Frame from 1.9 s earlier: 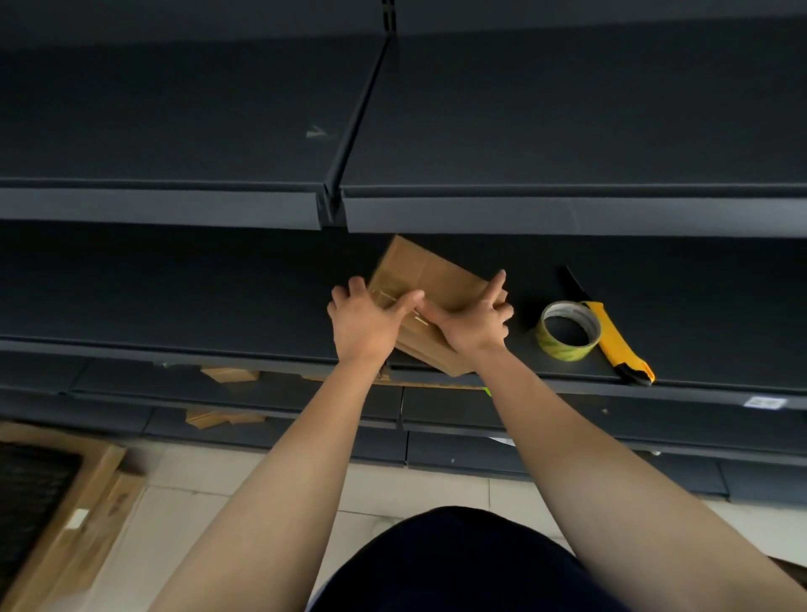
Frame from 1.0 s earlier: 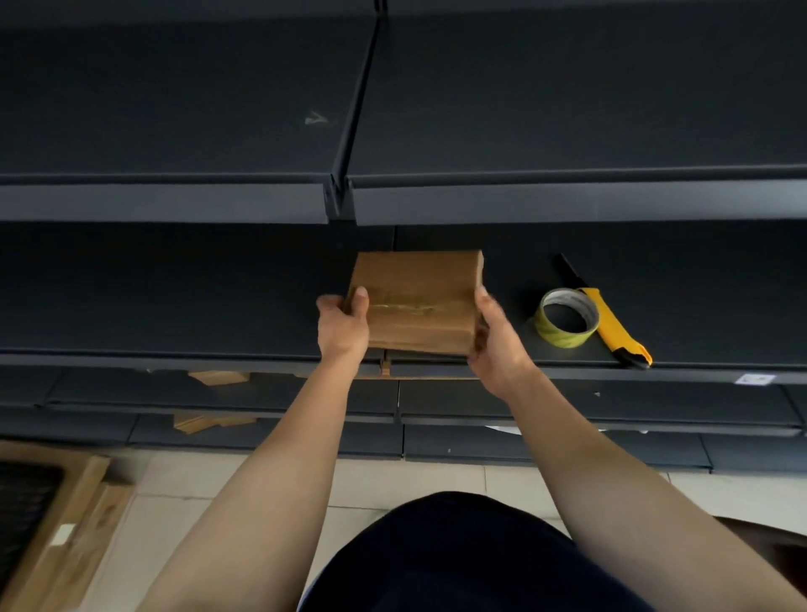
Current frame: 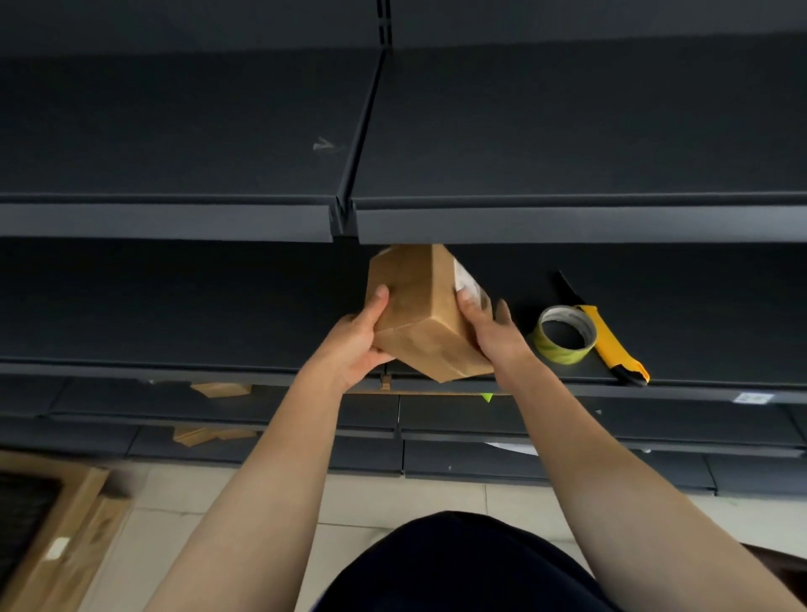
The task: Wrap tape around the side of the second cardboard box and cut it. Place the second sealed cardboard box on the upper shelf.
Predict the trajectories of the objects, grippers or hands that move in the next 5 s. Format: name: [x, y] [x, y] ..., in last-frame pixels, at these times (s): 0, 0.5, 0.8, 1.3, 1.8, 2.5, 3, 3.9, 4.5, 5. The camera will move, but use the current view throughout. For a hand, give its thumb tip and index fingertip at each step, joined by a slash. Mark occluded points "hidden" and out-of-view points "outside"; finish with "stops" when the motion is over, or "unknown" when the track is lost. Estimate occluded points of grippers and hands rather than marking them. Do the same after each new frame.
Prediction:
cardboard box with white barcode label: [426, 312] [401, 326] [399, 330] [402, 336] [394, 325] [351, 333] [310, 357] outside outside outside
left hand: [392, 292]/[397, 311] [374, 311]/[352, 337] [361, 312]/[356, 343] [349, 323]/[344, 333] [354, 331]/[314, 326] [333, 361]/[303, 342] [294, 403]/[257, 390] outside unknown
right hand: [457, 291]/[492, 300] [397, 320]/[457, 301] [429, 322]/[455, 300] [437, 320]/[436, 330] [415, 320]/[463, 311] [350, 352]/[388, 333] [317, 407]/[343, 356] outside outside outside

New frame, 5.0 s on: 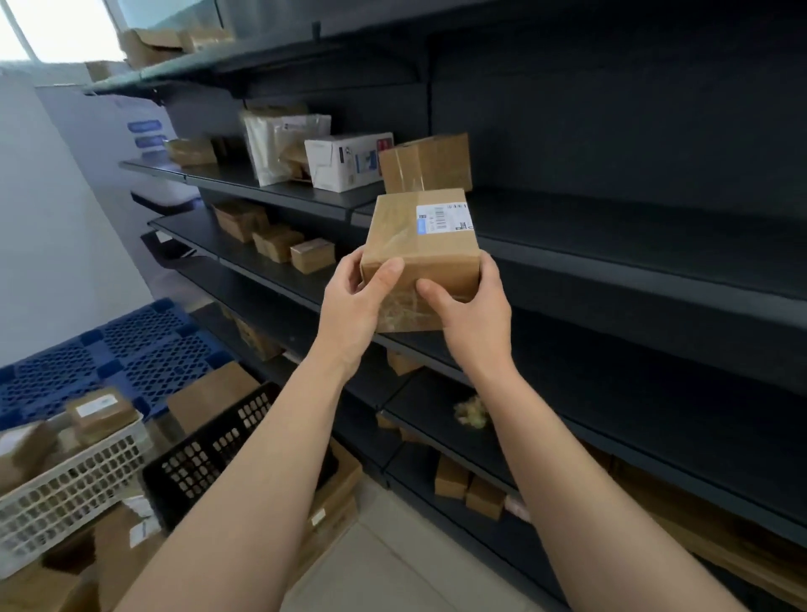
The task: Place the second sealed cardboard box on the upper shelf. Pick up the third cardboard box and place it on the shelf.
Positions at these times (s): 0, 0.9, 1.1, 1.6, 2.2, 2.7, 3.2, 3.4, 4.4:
cardboard box with white barcode label: [421, 255] [501, 186] [505, 191] [515, 212] [515, 212] hidden hidden hidden hidden
left hand: [399, 262]/[384, 244] [465, 164]/[462, 163] [465, 164]/[468, 165] [443, 163]/[439, 151] [631, 400]/[662, 399] outside unknown
right hand: [421, 277]/[468, 240] [478, 179]/[519, 165] [477, 180]/[515, 170] [489, 183]/[537, 178] [641, 445]/[675, 462] outside unknown

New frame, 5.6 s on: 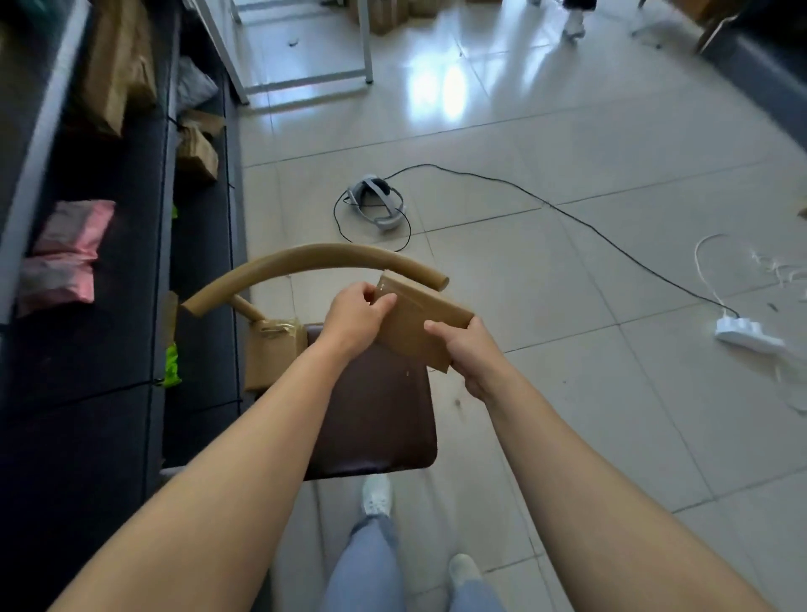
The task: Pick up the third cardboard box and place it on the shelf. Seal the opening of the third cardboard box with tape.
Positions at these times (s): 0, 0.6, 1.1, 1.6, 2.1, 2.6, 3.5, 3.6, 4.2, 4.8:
small cardboard box with torn slit: [420, 321] [390, 366] outside hidden hidden outside outside outside hidden outside
left hand: [393, 291]/[385, 291] [327, 372]/[307, 351] outside unknown
right hand: [423, 321]/[447, 315] [413, 388]/[433, 324] outside unknown

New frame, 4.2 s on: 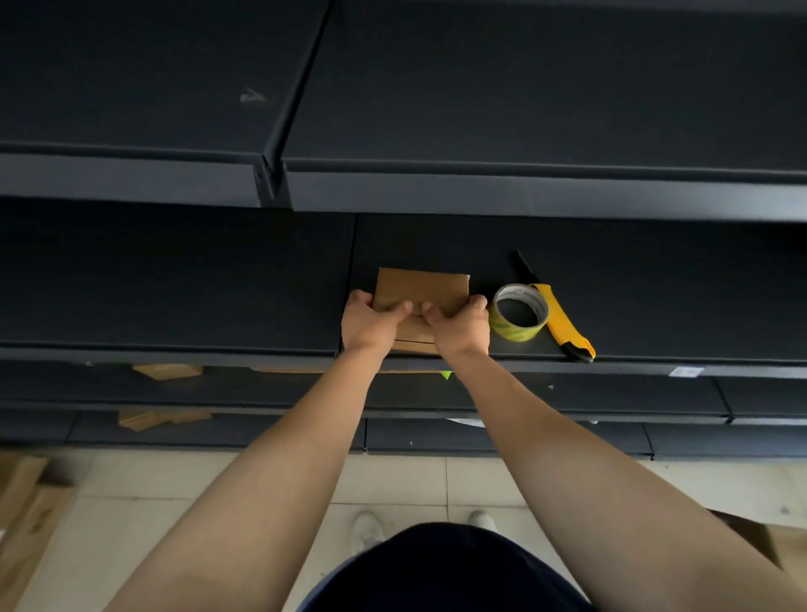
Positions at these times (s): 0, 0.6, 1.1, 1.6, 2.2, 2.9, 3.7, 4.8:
yellow-green tape roll: [518, 312] [518, 308] [523, 313] [523, 313] [522, 312] [501, 284] [490, 301] [509, 328]
left hand: [409, 299]/[376, 297] [411, 295]/[374, 297] [402, 298]/[389, 307] [397, 296]/[392, 308] [415, 300]/[375, 302] [479, 280]/[478, 276] [424, 273]/[423, 287] [369, 300]/[366, 316]
right hand: [426, 301]/[460, 301] [498, 320]/[513, 319] [428, 307]/[470, 303] [438, 304]/[466, 302] [523, 339]/[514, 324] [519, 282]/[504, 279] [453, 283]/[484, 260] [469, 309]/[501, 318]

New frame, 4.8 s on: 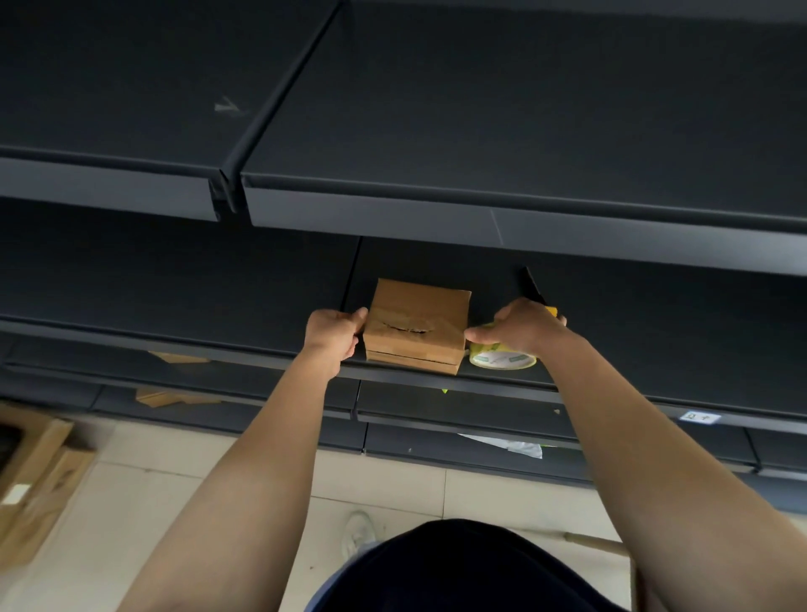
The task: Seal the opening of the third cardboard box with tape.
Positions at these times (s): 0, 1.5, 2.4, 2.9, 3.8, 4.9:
small cardboard box with torn slit: [417, 324] [417, 309] [436, 301] stops
yellow-green tape roll: [502, 352] [464, 381] [429, 378] [431, 379] [410, 371] [407, 368]
yellow and black utility knife: [545, 307] [545, 307] [554, 328] [515, 363] [525, 356] [554, 335]
left hand: [363, 308]/[358, 324] [439, 341]/[427, 381] [425, 342]/[408, 341] [424, 339]/[423, 346] [422, 332]/[410, 339] [424, 329]/[407, 335]
right hand: [463, 328]/[497, 340] [449, 339]/[452, 357] [551, 350]/[550, 336] [498, 366]/[499, 354] [525, 356]/[508, 336] [539, 341]/[554, 307]

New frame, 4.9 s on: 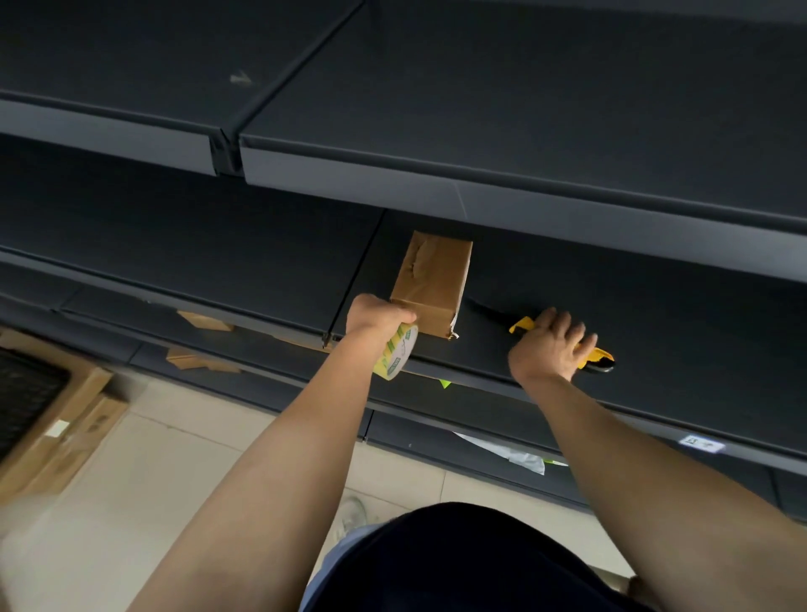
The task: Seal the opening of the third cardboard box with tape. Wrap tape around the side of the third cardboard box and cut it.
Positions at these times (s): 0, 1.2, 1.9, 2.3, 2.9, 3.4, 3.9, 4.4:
small cardboard box with torn slit: [432, 283] [424, 275] [416, 280] [416, 280] [416, 280] [431, 303] stops
yellow-green tape roll: [396, 350] [374, 367] [382, 353] [397, 350] [467, 382] [501, 384] [463, 368] [467, 365]
left hand: [419, 315]/[403, 319] [382, 329]/[380, 329] [371, 325]/[372, 325] [371, 303]/[376, 315] [394, 254]/[394, 260] [399, 269]/[401, 276] [404, 252]/[401, 254] [394, 256]/[399, 259]
right hand: [536, 343]/[557, 310] [422, 303]/[417, 289] [366, 355]/[379, 352] [381, 323]/[389, 341] [454, 325]/[485, 366] [479, 338]/[507, 366] [455, 308]/[487, 349] [454, 305]/[481, 337]

